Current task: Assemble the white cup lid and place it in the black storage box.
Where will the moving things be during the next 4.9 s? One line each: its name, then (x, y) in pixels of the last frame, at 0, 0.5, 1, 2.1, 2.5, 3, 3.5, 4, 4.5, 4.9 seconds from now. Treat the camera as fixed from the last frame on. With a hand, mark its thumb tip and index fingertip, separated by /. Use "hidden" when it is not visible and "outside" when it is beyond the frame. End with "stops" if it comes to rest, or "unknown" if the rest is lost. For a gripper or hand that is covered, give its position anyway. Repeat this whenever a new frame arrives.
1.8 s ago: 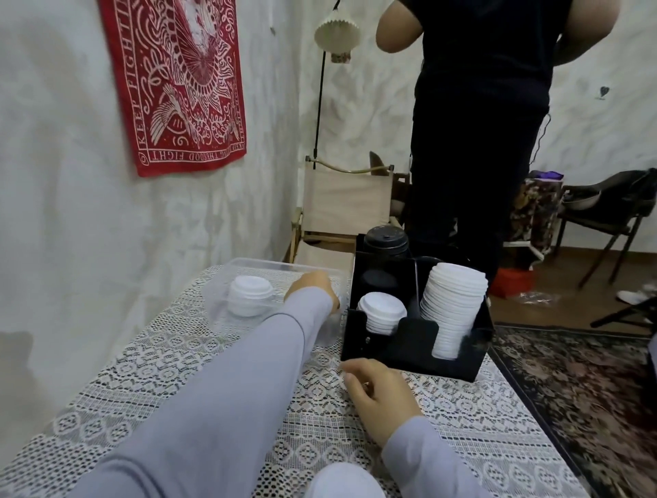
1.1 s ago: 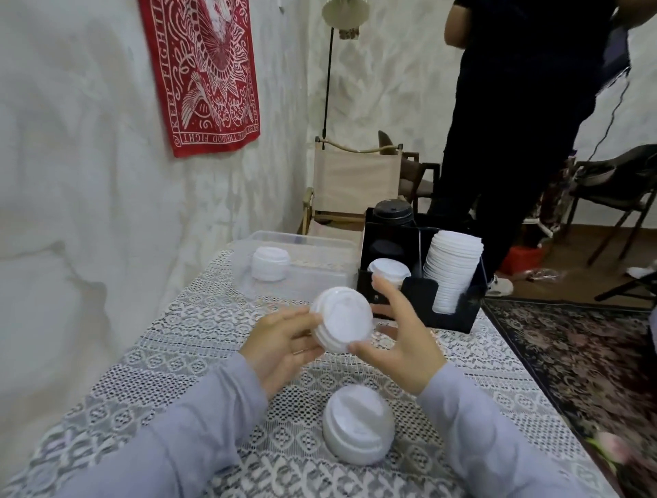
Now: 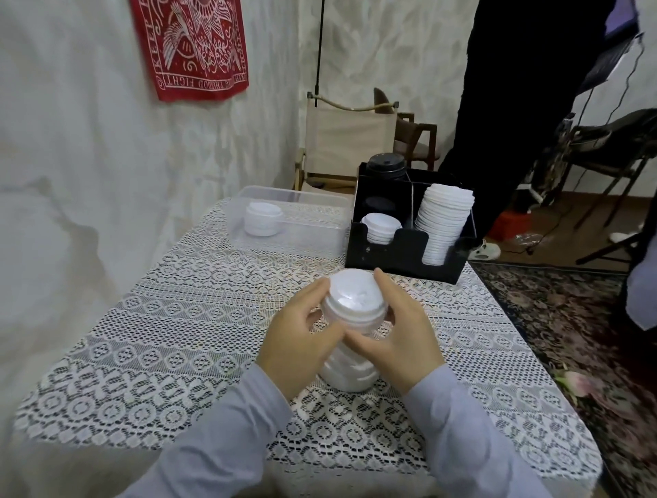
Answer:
white cup lid: (355, 295) (352, 302) (344, 303) (353, 288) (366, 321) (352, 344) (350, 347) (349, 349) (352, 357) (352, 357)
white cup lid: hidden hidden hidden (321, 311) (289, 312) (282, 313) (282, 313) (291, 318) (329, 311) (342, 310)
left hand: (344, 322)/(336, 270) (366, 331)/(341, 276) (356, 331)/(335, 279) (337, 333)/(314, 271) (307, 324)/(272, 279) (337, 358)/(343, 342) (338, 364)/(340, 355) (314, 344)/(278, 278) (338, 346)/(336, 271) (329, 333)/(322, 270)
right hand: (331, 333)/(370, 267) (352, 342)/(365, 288) (348, 327)/(352, 297) (356, 312)/(362, 281) (356, 357)/(374, 315) (346, 384)/(356, 337) (346, 387)/(356, 349) (344, 379)/(355, 323) (360, 325)/(351, 283) (347, 338)/(357, 303)

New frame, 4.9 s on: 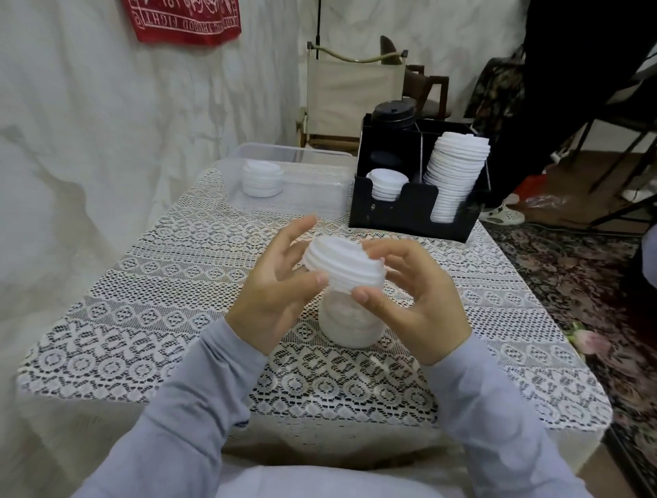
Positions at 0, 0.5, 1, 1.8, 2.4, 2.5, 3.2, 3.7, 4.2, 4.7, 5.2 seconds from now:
white cup lid: (344, 262) (343, 269) (340, 269) (340, 272) (348, 263) (357, 255) (360, 289) (357, 296) (354, 302) stops
white cup lid: hidden hidden hidden hidden (324, 281) (320, 275) (274, 282) (274, 282) (274, 282) (274, 282) (274, 290)
left hand: (330, 287)/(323, 224) (341, 298)/(338, 243) (338, 295)/(333, 243) (339, 299)/(332, 238) (341, 301)/(333, 234) (332, 299)/(324, 235) (363, 316)/(358, 245) (352, 323)/(354, 271) (350, 338)/(350, 280) (305, 289)/(318, 235) (267, 321)/(285, 247)
right hand: (349, 291)/(361, 256) (352, 287)/(342, 244) (353, 276)/(342, 247) (341, 302)/(338, 260) (352, 287)/(349, 245) (359, 284)/(358, 236) (347, 324)/(357, 264) (353, 336)/(356, 271) (353, 332)/(351, 281) stops

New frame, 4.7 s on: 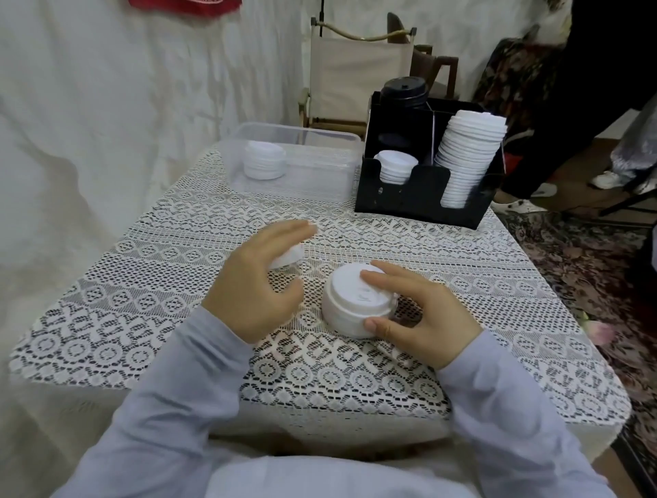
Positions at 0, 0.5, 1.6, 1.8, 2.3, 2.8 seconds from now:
white cup lid: (288, 256) (278, 276) (364, 257) (365, 273) (363, 285) (364, 286)
left hand: (311, 275)/(325, 217) (270, 308)/(289, 231) (366, 289)/(344, 230) (366, 302)/(345, 252) (365, 319)/(343, 265) (372, 332)/(349, 257)
right hand: (360, 322)/(359, 265) (360, 324)/(360, 269) (385, 269)/(381, 225) (382, 280)/(375, 243) (382, 310)/(374, 256) (371, 304)/(374, 253)

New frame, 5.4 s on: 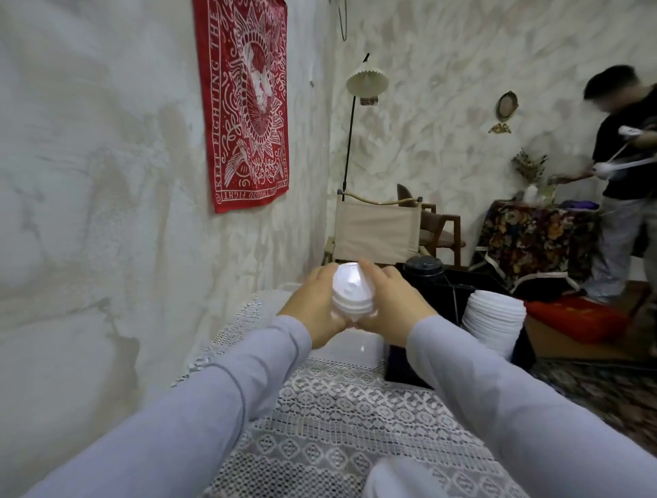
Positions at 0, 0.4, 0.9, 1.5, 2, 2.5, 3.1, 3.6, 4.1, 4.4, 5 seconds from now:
white cup lid: (352, 285) (430, 430) (433, 469) (427, 484) (423, 487) (414, 478) (418, 474) (433, 493) outside outside outside
white cup lid: hidden hidden hidden hidden hidden hidden hidden (308, 451) (305, 479) stops
left hand: (357, 318)/(345, 266) (439, 486)/(409, 380) outside/(403, 421) outside/(393, 426) outside/(395, 429) outside/(387, 421) outside/(382, 404) (327, 461)/(290, 400) outside/(416, 484) outside/(409, 493) (339, 483)/(354, 405)
right hand: (348, 320)/(354, 259) outside/(429, 380) (436, 494)/(439, 411) outside/(433, 422) outside/(429, 423) outside/(425, 426) outside/(425, 424) outside/(434, 452) outside/(416, 464) outside/(418, 477) outside/(419, 462)

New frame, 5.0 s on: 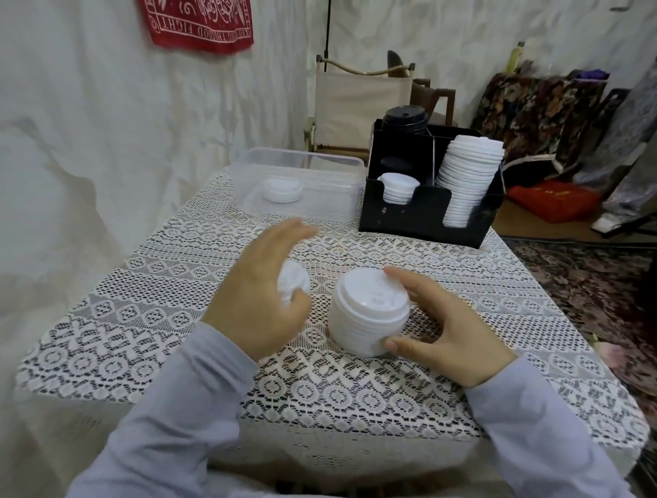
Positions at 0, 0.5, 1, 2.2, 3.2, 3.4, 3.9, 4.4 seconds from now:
white cup lid: (293, 279) (282, 259) (360, 258) (371, 253) (396, 267) (379, 275) (378, 297) (397, 300)
white cup lid: hidden hidden hidden (348, 279) (277, 231) (307, 235) (341, 258) (351, 278)
left hand: (306, 284)/(319, 222) (307, 290)/(276, 221) (376, 311)/(338, 215) (364, 304)/(346, 227) (282, 250)/(256, 200) (308, 258)/(286, 208) (343, 280)/(324, 222) (362, 318)/(339, 252)
right hand: (378, 350)/(380, 267) (402, 289)/(402, 227) (376, 289)/(360, 234) (383, 270)/(373, 235) (403, 298)/(389, 241) (387, 306)/(365, 253) (392, 320)/(357, 274) (375, 325)/(362, 266)

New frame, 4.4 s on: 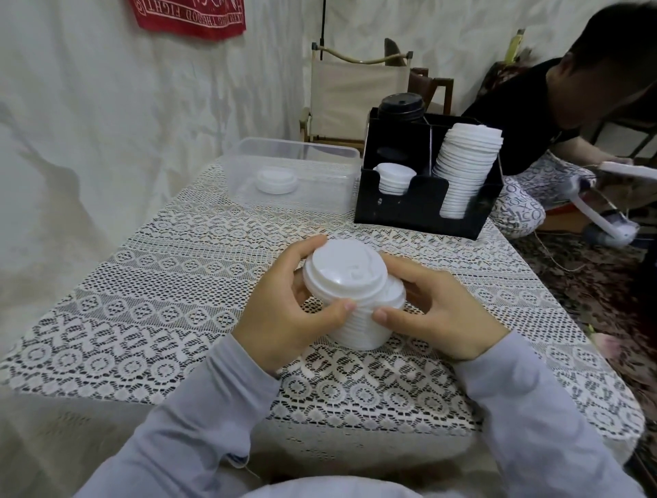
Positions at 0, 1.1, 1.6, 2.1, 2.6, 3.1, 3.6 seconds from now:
white cup lid: (345, 270) (377, 241) (369, 276) stops
left hand: (356, 312)/(332, 243) (384, 280)/(357, 210) (351, 294)/(356, 256) (343, 308)/(349, 269) (372, 318)/(364, 265) (367, 319)/(360, 272) (371, 321)/(351, 245)
right hand: (370, 318)/(356, 258) (394, 280)/(394, 224) (380, 319)/(380, 268) (376, 329)/(376, 277) (368, 312)/(370, 267) (366, 314)/(370, 277) (366, 317)/(366, 276)

